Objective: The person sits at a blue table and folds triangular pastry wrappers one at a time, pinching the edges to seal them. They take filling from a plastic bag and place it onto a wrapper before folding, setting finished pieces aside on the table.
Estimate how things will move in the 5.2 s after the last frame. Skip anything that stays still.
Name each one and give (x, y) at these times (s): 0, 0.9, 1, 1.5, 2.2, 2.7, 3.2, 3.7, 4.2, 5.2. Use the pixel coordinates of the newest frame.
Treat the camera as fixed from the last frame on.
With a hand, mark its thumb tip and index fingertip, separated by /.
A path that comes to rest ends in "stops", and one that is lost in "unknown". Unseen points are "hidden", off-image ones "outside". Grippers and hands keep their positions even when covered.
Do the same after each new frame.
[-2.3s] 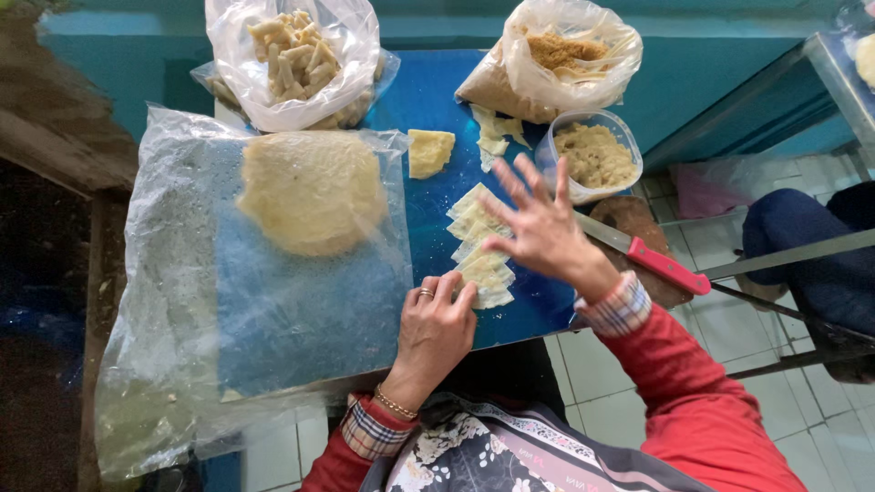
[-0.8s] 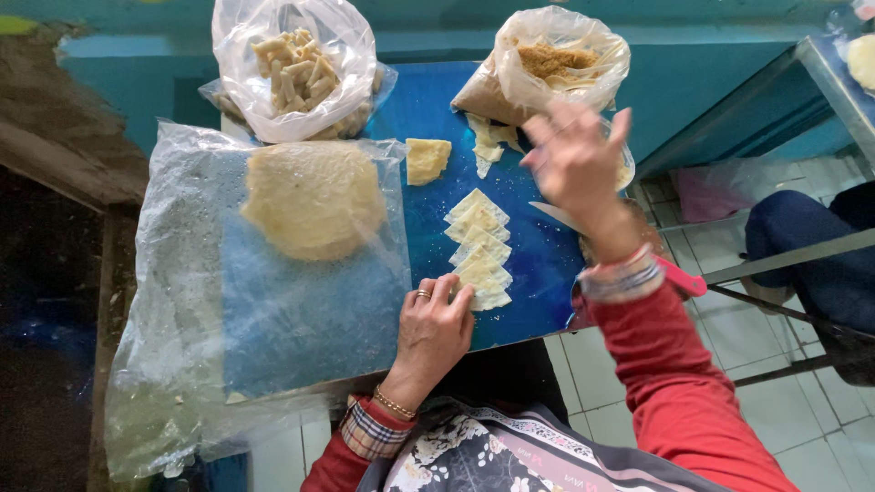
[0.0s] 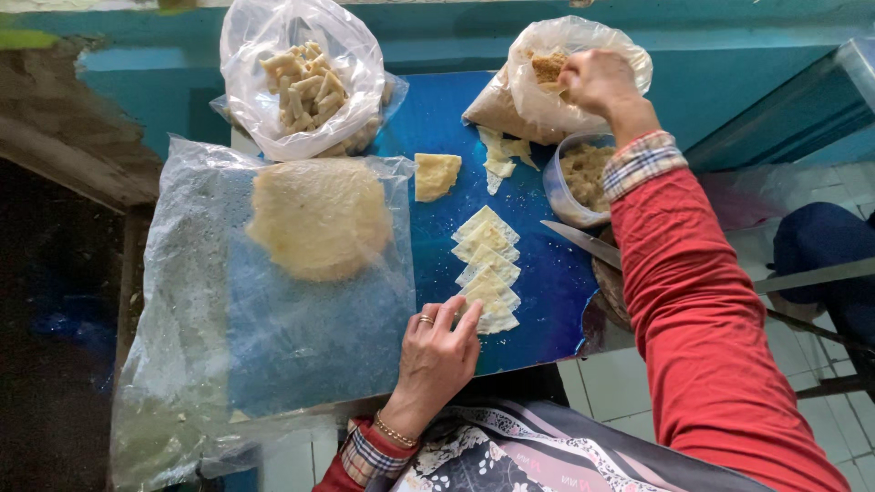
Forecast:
small plastic spoon: (555, 87) (506, 293) (499, 300) (494, 299) (496, 303) (551, 206) (566, 151) (580, 95) stops
triangular pastry wrapper: (496, 320) (496, 320) (496, 320) (496, 320) (496, 320) (496, 320) (496, 320) (496, 320) (480, 310) (486, 308)
left hand: (470, 334)/(478, 302) (456, 320)/(463, 297) (458, 316)/(469, 291) (467, 324)/(480, 300) (472, 327)/(482, 309) (468, 322)/(478, 298) (470, 319)/(476, 304) (456, 304)/(447, 306) (456, 308)/(448, 305) (470, 318)/(465, 307)
right hand: (560, 73)/(562, 76) (527, 278)/(529, 276) (513, 287)/(518, 285) (514, 300)/(510, 290) (523, 306)/(517, 292) (586, 200)/(583, 200) (576, 76)/(572, 67) (506, 320)/(517, 313) (500, 318)/(509, 306) (485, 325)/(503, 295)

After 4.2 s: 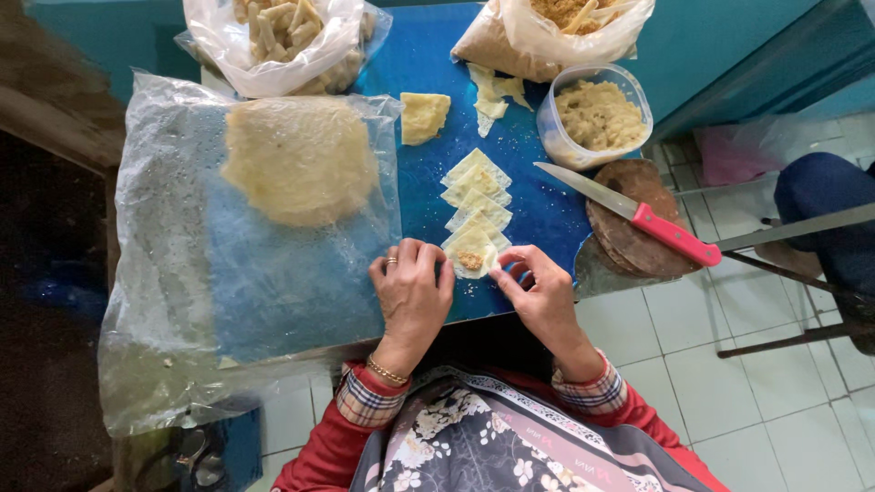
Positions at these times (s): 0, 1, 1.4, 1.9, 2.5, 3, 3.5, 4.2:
triangular pastry wrapper: (472, 257) (476, 254) (475, 250) (474, 253) (478, 269) (481, 275) stops
left hand: (448, 262)/(440, 259) (463, 271)/(458, 259) (460, 278)/(463, 272) (467, 264)/(466, 261) (467, 282)/(462, 270) (475, 304)/(475, 293) (474, 282)/(467, 287) (477, 292)/(471, 293)
right hand: (493, 271)/(502, 259) (479, 278)/(496, 247) (476, 284)/(476, 260) (481, 265)/(482, 256) (484, 284)/(484, 277) (486, 289)/(487, 285) (485, 291)/(486, 285) (491, 299)/(492, 290)

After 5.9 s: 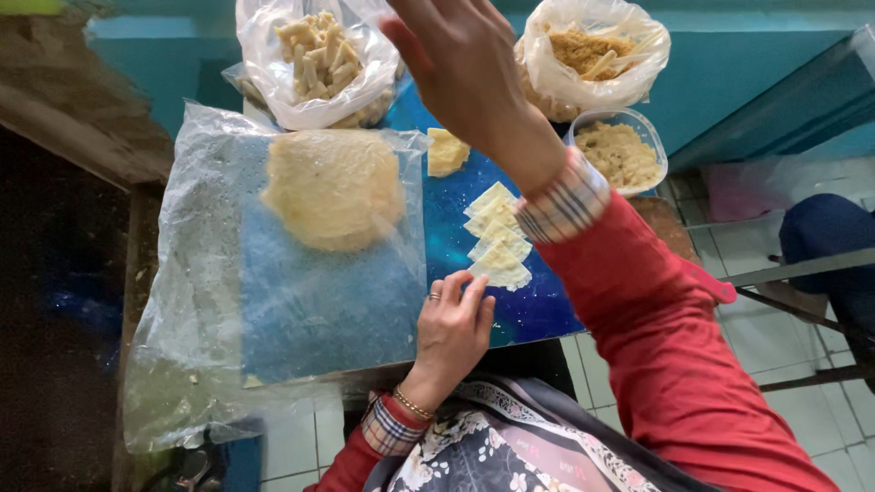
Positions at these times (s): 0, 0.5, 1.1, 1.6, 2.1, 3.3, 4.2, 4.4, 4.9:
small plastic spoon: (602, 64) (602, 64) (602, 64) (606, 62) (611, 60) (515, 255) hidden hidden (588, 64)
left hand: (490, 299)/(483, 278) (492, 308)/(484, 283) (492, 308)/(485, 287) (494, 304)/(487, 286) (492, 302)/(490, 287) (485, 286)/(493, 270) (464, 268)/(465, 260) (467, 274)/(461, 264) (470, 273)/(465, 273)
right hand: (399, 26)/outside (631, 152)/(621, 147) (624, 105)/(613, 100) (578, 40)/(580, 45) (656, 48)/(645, 57) (533, 244)/(533, 237) (586, 47)/(594, 44) (583, 41)/(591, 8) (512, 275)/(520, 271)

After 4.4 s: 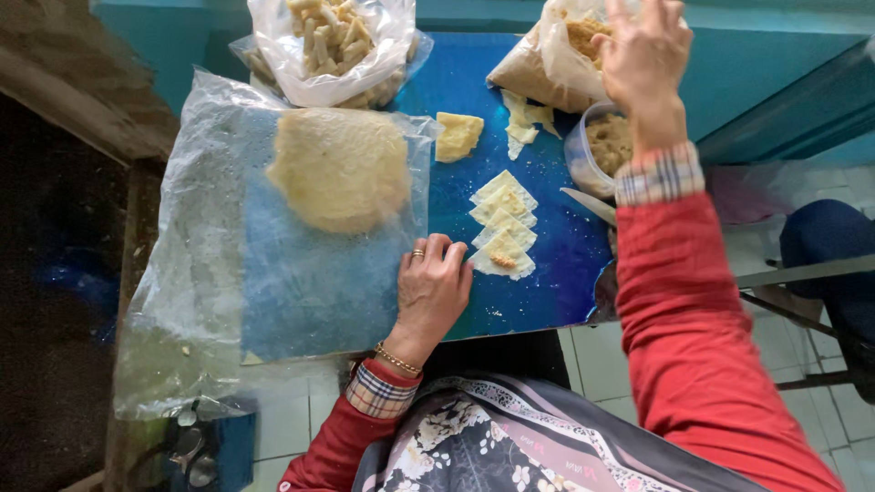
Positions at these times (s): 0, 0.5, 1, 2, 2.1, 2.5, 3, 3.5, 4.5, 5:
triangular pastry wrapper: (505, 234) (505, 234) (505, 234) (499, 252) (500, 251) (501, 251) (501, 250) stops
left hand: (469, 264)/(463, 253) (472, 263)/(466, 263) (485, 284)/(488, 264) (484, 285)/(483, 284) (484, 284)/(483, 283) (488, 297)/(487, 289) (487, 277)/(483, 278) (491, 275)/(487, 274) (490, 273)/(489, 263) (492, 270)/(490, 271)
right hand: (598, 32)/outside (514, 267)/(522, 264) (501, 281)/(511, 258) (498, 291)/(501, 286) (499, 287)/(502, 283) (499, 291)/(495, 284) (498, 286)/(503, 278) (506, 281)/(508, 272) (502, 263)/(506, 260) (501, 263)/(508, 261)

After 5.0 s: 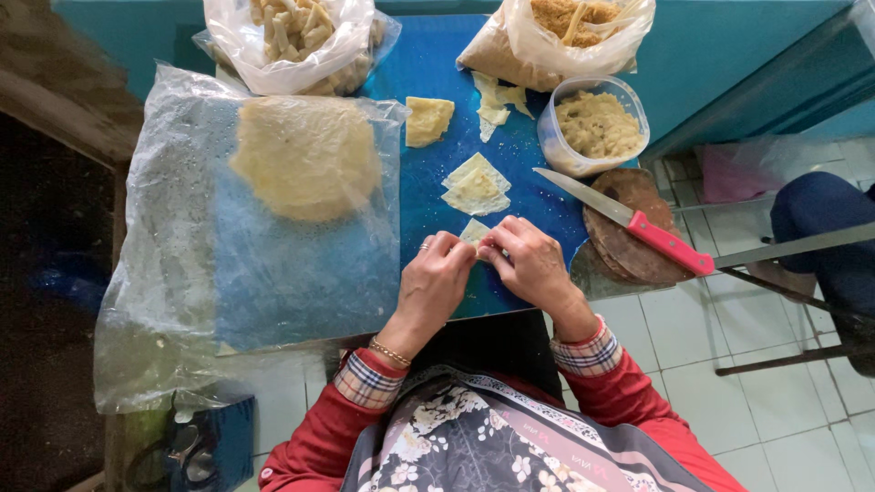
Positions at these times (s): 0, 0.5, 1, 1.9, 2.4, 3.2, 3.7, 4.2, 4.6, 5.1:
triangular pastry wrapper: (476, 243) (474, 246) (472, 246) (480, 248) (482, 256) (476, 287) (483, 314) (481, 295) stops
left hand: (473, 256)/(471, 256) (462, 279)/(472, 250) (456, 275)/(470, 251) (476, 248)/(470, 247) (472, 267)/(472, 262) (469, 290)/(469, 275) (477, 314)/(475, 311) (475, 291)/(470, 287) (473, 285)/(466, 284) (474, 296)/(463, 295)
right hand: (483, 248)/(490, 246) (481, 243)/(487, 240) (480, 242)/(487, 239) (490, 259)/(486, 251) (495, 250)/(472, 237) (493, 234)/(487, 222) (486, 236)/(471, 219) (484, 303)/(493, 289) (479, 305)/(484, 292) (480, 309)/(482, 299)

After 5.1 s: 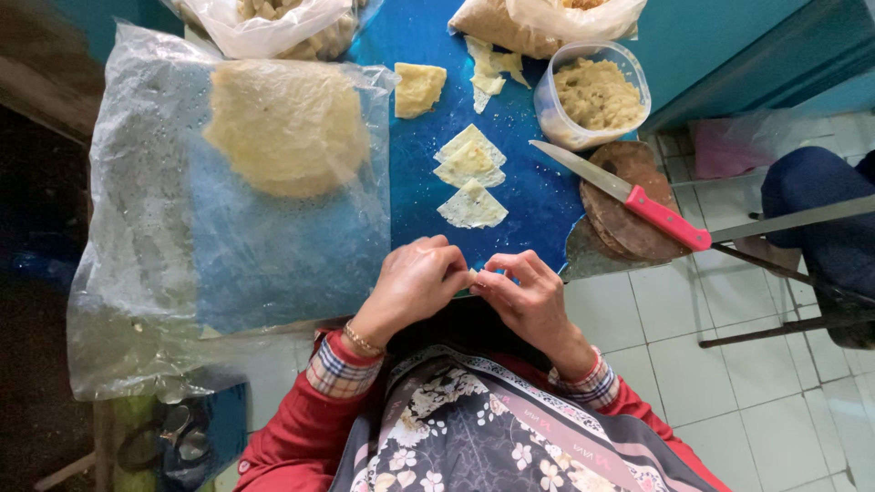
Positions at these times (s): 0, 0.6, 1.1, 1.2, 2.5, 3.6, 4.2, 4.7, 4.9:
small plastic spoon: outside outside outside outside outside outside outside (573, 9) (517, 137)
left hand: (468, 275)/(456, 274) (461, 256)/(452, 258) (454, 250)/(452, 247) (459, 268)/(456, 266) (466, 248)/(461, 227) (453, 252)/(447, 232) (458, 252)/(453, 241) (453, 245)/(452, 233) (458, 231)/(458, 218)
right hand: (474, 288)/(476, 278) (470, 282)/(475, 269) (474, 270)/(477, 266) (474, 269)/(478, 265) (401, 56)/(394, 36) (490, 244)/(495, 198) outside outside/(604, 9) (557, 110)/(549, 117)

